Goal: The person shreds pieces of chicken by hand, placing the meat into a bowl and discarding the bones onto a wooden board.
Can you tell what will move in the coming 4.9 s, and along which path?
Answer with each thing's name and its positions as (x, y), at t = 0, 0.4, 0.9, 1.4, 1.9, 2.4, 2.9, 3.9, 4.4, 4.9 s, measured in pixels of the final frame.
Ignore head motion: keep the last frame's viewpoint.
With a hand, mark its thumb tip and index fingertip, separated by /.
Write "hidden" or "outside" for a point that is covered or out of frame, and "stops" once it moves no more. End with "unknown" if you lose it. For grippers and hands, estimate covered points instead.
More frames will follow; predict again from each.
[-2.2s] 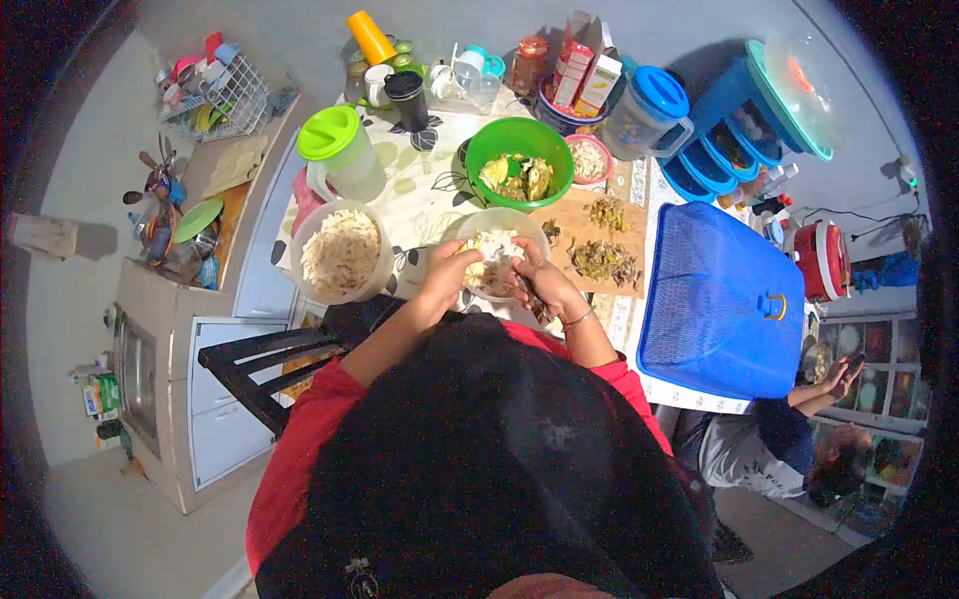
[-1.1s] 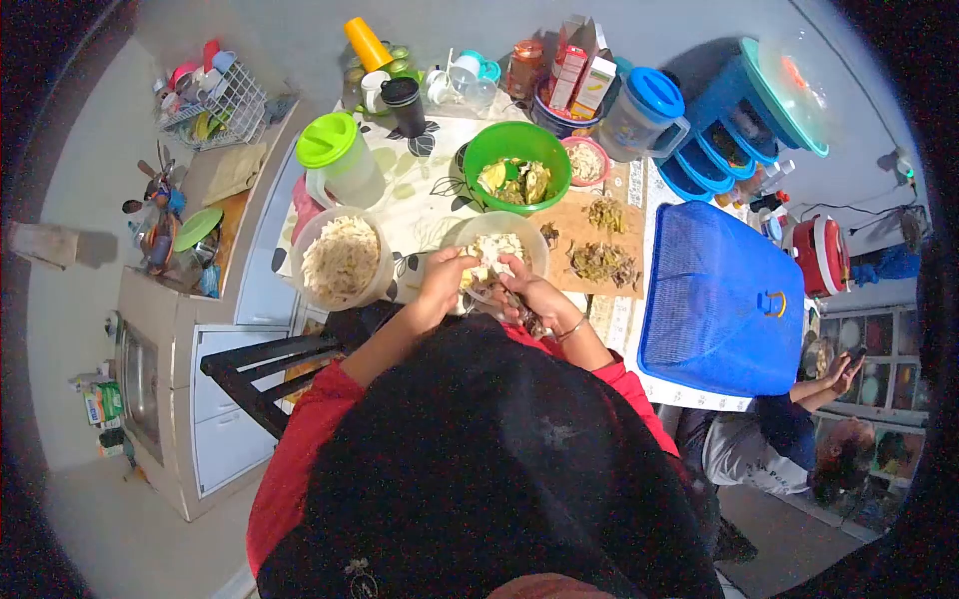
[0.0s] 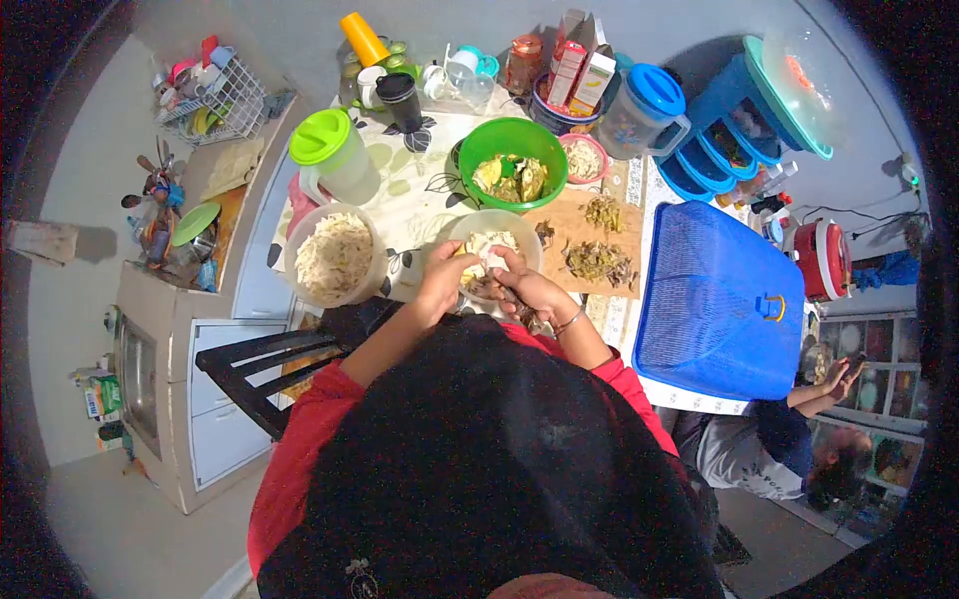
small dark-handled knife: (511, 295) (522, 295) (513, 299) (512, 298) (514, 296) (519, 295) (514, 297) (511, 293) (513, 289) (524, 271)
yellow-skinned chicken piece: (472, 274) (470, 275) (469, 277) (468, 272) (466, 273) (467, 269) (461, 257) (465, 252) (463, 246) (457, 242)
right hand: (498, 271)/(490, 256) (507, 270)/(492, 254) (498, 277)/(490, 258) (496, 275)/(490, 258) (503, 273)/(495, 257) (505, 272)/(496, 256) (500, 276)/(491, 258) (499, 265)/(496, 253) (498, 262)/(492, 248) (512, 259)/(514, 242)

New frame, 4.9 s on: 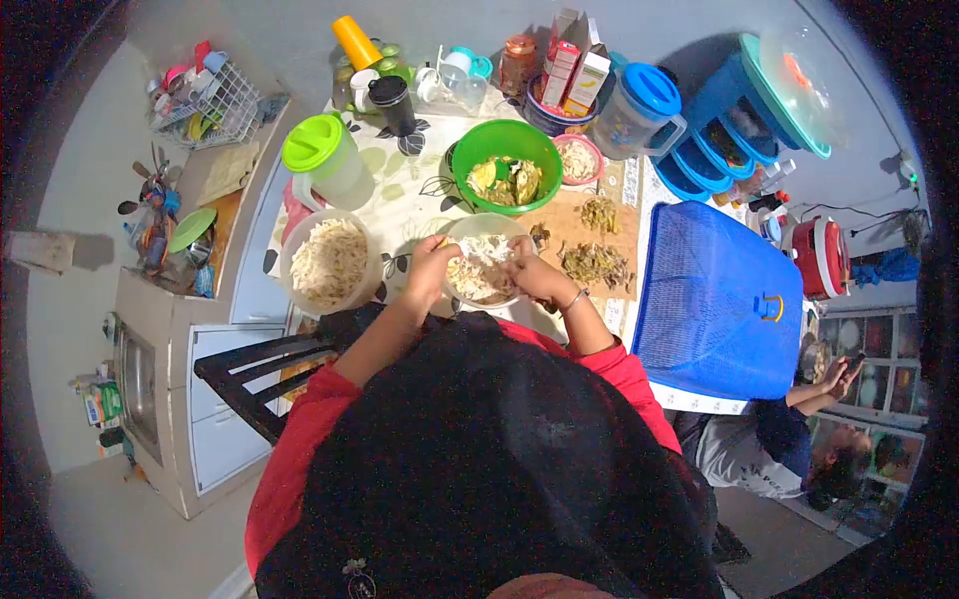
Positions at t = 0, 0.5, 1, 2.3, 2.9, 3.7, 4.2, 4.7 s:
small dark-handled knife: (518, 276) (512, 293) (522, 288) (518, 293) stops
yellow-skinned chicken piece: (451, 247) (465, 251) (466, 248) (468, 250) (464, 267) (478, 251) (467, 244) (463, 243)
left hand: (459, 254)/(462, 241) (472, 259)/(472, 247) (472, 255)/(473, 246) (472, 251)/(476, 246) (474, 251)/(480, 250) (479, 255)/(486, 250) (476, 253)/(479, 243) (472, 252)/(476, 242)
right hand: (507, 264)/(508, 246) (495, 273)/(484, 257) (503, 257)/(496, 244) (499, 261)/(491, 248) (498, 264)/(493, 252) (506, 271)/(490, 254) stops

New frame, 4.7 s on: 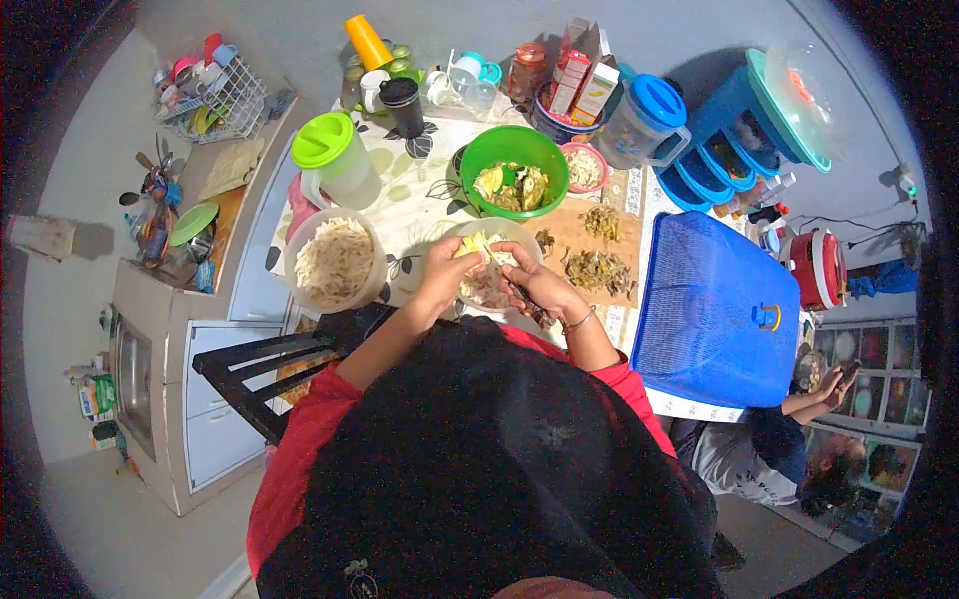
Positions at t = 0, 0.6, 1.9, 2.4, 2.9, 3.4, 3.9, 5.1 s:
yellow-skinned chicken piece: (472, 246) (474, 251) (471, 250) (468, 248) (469, 249) (483, 264) (475, 254) (473, 252)

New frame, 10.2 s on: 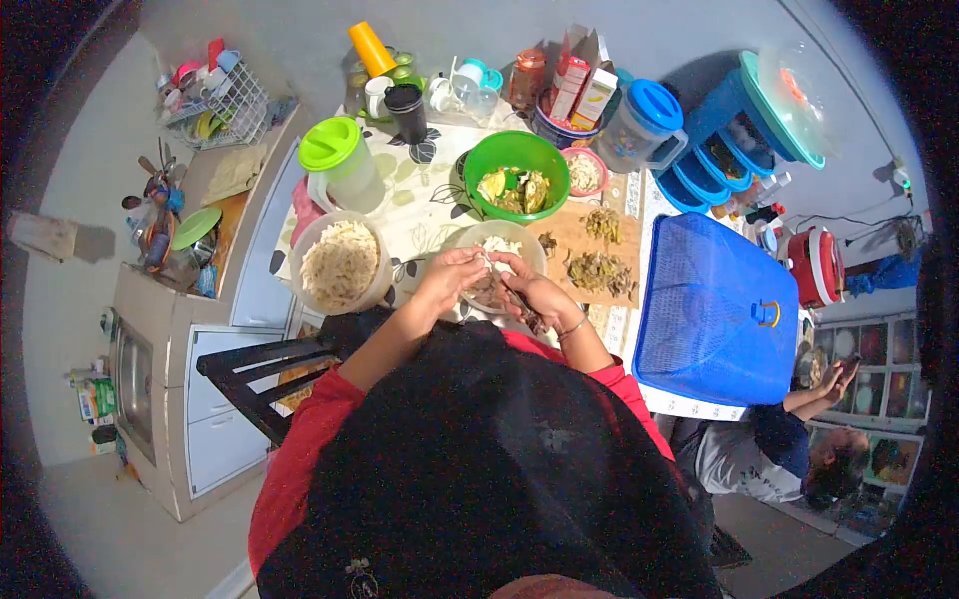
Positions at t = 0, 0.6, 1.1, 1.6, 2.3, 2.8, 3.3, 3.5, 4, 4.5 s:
small dark-handled knife: (515, 298) (512, 301) (513, 302) (525, 296) (605, 292) (541, 308) (507, 303) (502, 304) (507, 340) (512, 328)
yellow-skinned chicken piece: (482, 259) (484, 259) (485, 261) (476, 256) (463, 252) (449, 261) (462, 260) (464, 261) (436, 256) (416, 269)
left hand: (481, 262)/(484, 251) (478, 262)/(482, 251) (486, 257)/(486, 250) (479, 249)/(482, 252) (469, 253)/(469, 242) (451, 266)/(452, 257) (458, 267)/(459, 259) (458, 262)/(460, 255) (433, 262)/(436, 251) (411, 274)/(411, 267)
right hand: (503, 275)/(492, 260) (502, 279)/(492, 263) (502, 281)/(494, 270) (514, 271)/(508, 253) (613, 279)/(614, 259) (534, 274)/(527, 259) (490, 275)/(479, 259) (488, 278)/(481, 261) (499, 332)/(486, 311) (494, 341)/(470, 319)

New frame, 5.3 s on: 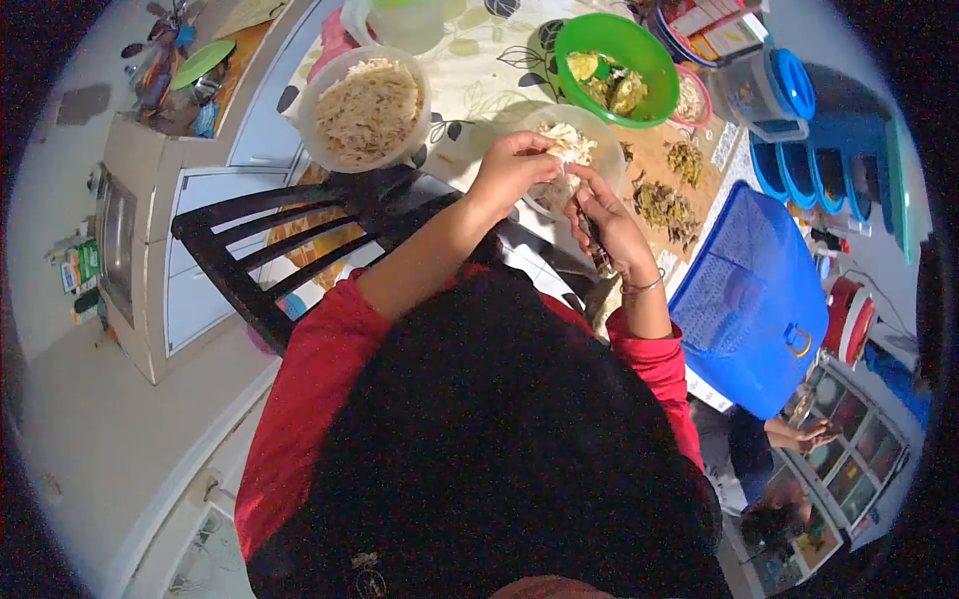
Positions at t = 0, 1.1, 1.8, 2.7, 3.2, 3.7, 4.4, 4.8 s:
small dark-handled knife: (589, 232) (622, 231) (582, 250) (605, 218) (632, 240) (638, 240) (605, 219) (600, 228)
yellow-skinned chicken piece: (557, 160) (586, 167) (551, 182) hidden hidden hidden hidden hidden
yellow-skinned chicken chunk: (583, 66) (583, 66) (583, 66) (583, 66) (593, 64) (605, 61) (563, 150) (555, 160)
left hand: (557, 163)/(555, 150) (588, 176)/(582, 159) (548, 176)/(553, 166) (590, 130)/(594, 125) (592, 63)/(596, 59) (599, 69)/(605, 54) (580, 141)/(581, 134) (578, 157)/(579, 148)
right hand: (580, 194)/(568, 170) (615, 203)/(600, 175) (568, 216)/(566, 189) (601, 202)/(599, 180) (636, 219)/(633, 204) (649, 204)/(641, 194) (607, 182)/(598, 151) (599, 197)/(589, 165)

